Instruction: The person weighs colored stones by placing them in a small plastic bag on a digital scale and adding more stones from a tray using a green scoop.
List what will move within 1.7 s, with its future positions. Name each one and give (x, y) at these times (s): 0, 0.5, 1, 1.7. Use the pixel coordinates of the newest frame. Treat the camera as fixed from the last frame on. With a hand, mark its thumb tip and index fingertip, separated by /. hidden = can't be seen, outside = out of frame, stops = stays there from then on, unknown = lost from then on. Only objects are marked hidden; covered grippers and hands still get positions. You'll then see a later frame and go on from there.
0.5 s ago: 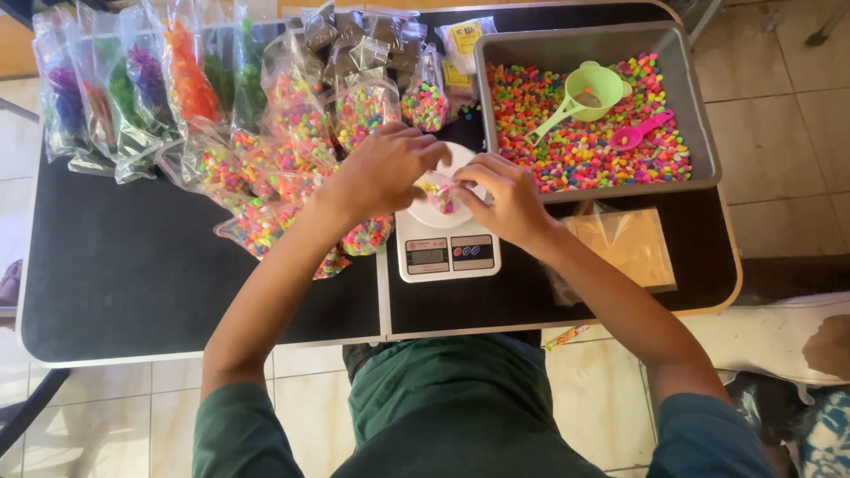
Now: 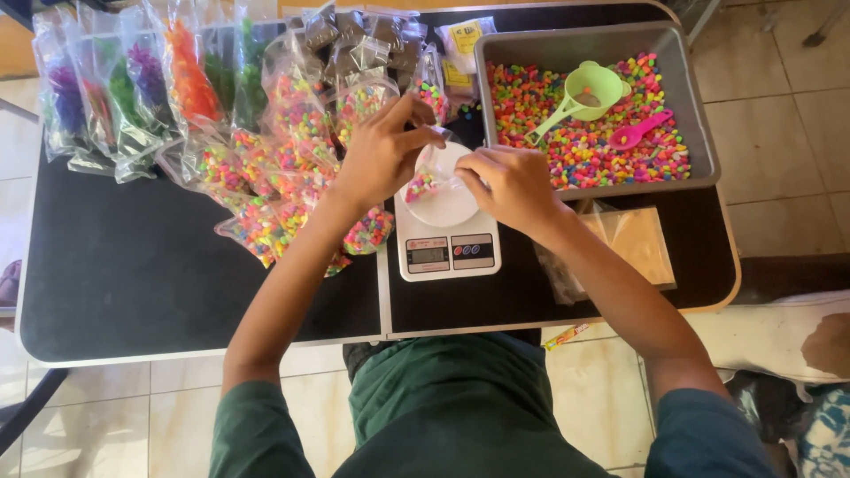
left hand: (426, 134)/(439, 148) (421, 155)/(426, 127) (445, 169)/(438, 160) (405, 151)/(410, 141)
right hand: (458, 168)/(462, 172) (452, 159)/(451, 143) (439, 170)/(440, 151) (464, 154)/(468, 147)

